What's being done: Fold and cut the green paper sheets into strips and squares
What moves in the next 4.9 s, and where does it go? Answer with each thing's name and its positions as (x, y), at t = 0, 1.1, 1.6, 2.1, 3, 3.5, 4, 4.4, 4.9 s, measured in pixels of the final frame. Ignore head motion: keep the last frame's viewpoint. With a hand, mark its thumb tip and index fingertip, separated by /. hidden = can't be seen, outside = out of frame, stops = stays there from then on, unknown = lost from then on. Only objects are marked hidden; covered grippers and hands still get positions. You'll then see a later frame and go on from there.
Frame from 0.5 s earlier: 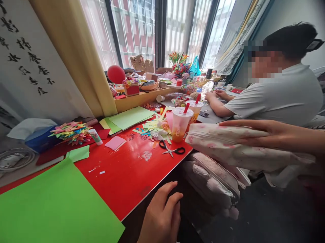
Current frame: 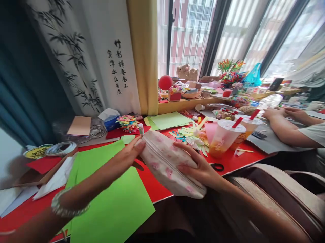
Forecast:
pink floral pencil pouch: (170, 165) (157, 163) (160, 153) (163, 160) (162, 159) (161, 158) (163, 156) (163, 157) (167, 153)
pink patterned ruler: hidden hidden hidden hidden (129, 142) (138, 155) stops
left hand: (145, 138)/(147, 135) (161, 171)/(167, 171) (153, 168)/(163, 163) (154, 167)/(152, 151) (132, 139)/(131, 142) (137, 170)/(136, 171) (148, 163)/(148, 161) (146, 168)/(149, 169) (154, 170)/(155, 167)
right hand: (179, 165)/(174, 142) (155, 134)/(158, 137) (167, 131)/(170, 135) (173, 135)/(174, 143) (179, 147)/(178, 147) (181, 146)/(176, 147) (185, 145)/(180, 142) (171, 158)/(172, 163) (154, 172)/(157, 179)

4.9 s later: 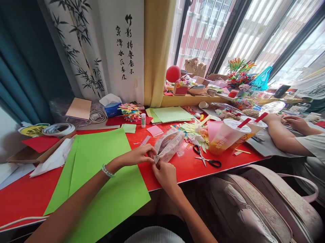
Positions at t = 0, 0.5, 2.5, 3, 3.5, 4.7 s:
green paper sheet: (104, 179) (104, 179) (104, 179) (104, 179) (106, 175) (139, 163)
left hand: (155, 160)/(157, 157) (160, 159)/(158, 160) (128, 123)/(127, 132) (137, 134)/(134, 139) (126, 217)/(136, 183) (149, 196)/(160, 186)
right hand: (154, 162)/(156, 169) (156, 164)/(160, 175) unknown

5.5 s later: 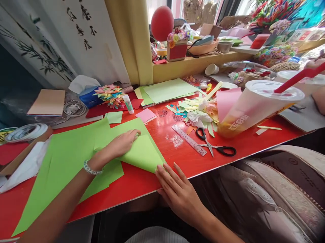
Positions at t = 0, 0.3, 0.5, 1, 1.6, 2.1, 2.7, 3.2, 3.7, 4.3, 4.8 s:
green paper sheet: (133, 147) (136, 140) (132, 136) (135, 133) (136, 132) (137, 132) (137, 133) (137, 133) (137, 134) (142, 134) (142, 134)
left hand: (137, 137)/(141, 135) (134, 137)/(141, 132) (144, 149)/(151, 142) (153, 155)/(155, 142) (154, 149)/(156, 137) stops
right hand: (161, 187)/(154, 173) (158, 178)/(153, 164) (160, 175)/(155, 163) (163, 171)/(155, 166) (166, 167)/(157, 163) (167, 166)/(159, 161) (167, 168)/(159, 163) (167, 169)/(160, 163) (173, 178)/(169, 169) (180, 179)/(177, 169) (162, 183)/(164, 167)

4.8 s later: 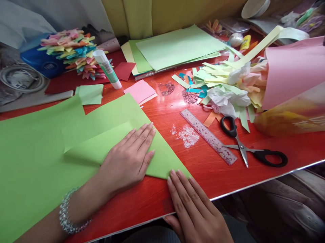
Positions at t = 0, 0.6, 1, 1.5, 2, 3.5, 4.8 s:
pink patterned ruler: (209, 136) (209, 136) (209, 136) (209, 136) (209, 136) (209, 136) (196, 156)
green paper sheet: (124, 137) (123, 137) (124, 139) (129, 160) (100, 210) (115, 183) (128, 164)
left hand: (152, 152)/(156, 130) (152, 152)/(155, 131) (137, 166)/(138, 140) (149, 223)/(153, 185) (28, 241)/outside (92, 216)/(93, 194) (131, 199)/(127, 161)
right hand: (164, 214)/(167, 181) (183, 211)/(179, 184) (181, 210)/(181, 185) outside (200, 202)/(200, 176) (102, 147)/(98, 131) (227, 213)/(208, 210)

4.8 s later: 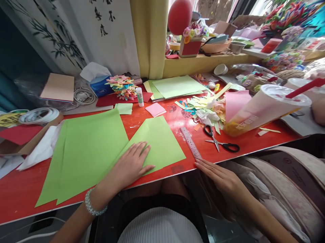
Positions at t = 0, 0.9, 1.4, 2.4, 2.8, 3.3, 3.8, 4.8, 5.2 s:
pink patterned ruler: (191, 144) (199, 134) (157, 144) (162, 146) stops
green paper sheet: (151, 147) (153, 152) (146, 143) (145, 144) (145, 144) (145, 145) (143, 148) (145, 144) (144, 143)
left hand: (153, 167)/(149, 146) (150, 178)/(153, 156) (150, 161)/(155, 151) (149, 166)/(150, 152) (127, 176)/(133, 153) (100, 154)/(120, 150) (146, 128)/(145, 130) (143, 163)/(153, 156) (150, 160)/(156, 153)
right hand: (209, 173)/(197, 163) (205, 162)/(199, 144) (167, 160)/(158, 146) (167, 158)/(157, 144) (167, 158)/(159, 144) (167, 158)/(160, 145) (167, 158)/(160, 145) (168, 158)/(159, 147) (167, 156)/(159, 148)

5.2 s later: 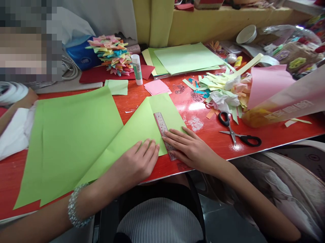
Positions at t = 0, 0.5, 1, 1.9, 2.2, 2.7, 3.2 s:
left hand: (150, 156)/(158, 147) (150, 156)/(159, 146) (152, 154)/(159, 146) (152, 154)/(159, 146) (151, 154)/(159, 146) (151, 152)/(158, 146) (98, 135)/(116, 121)

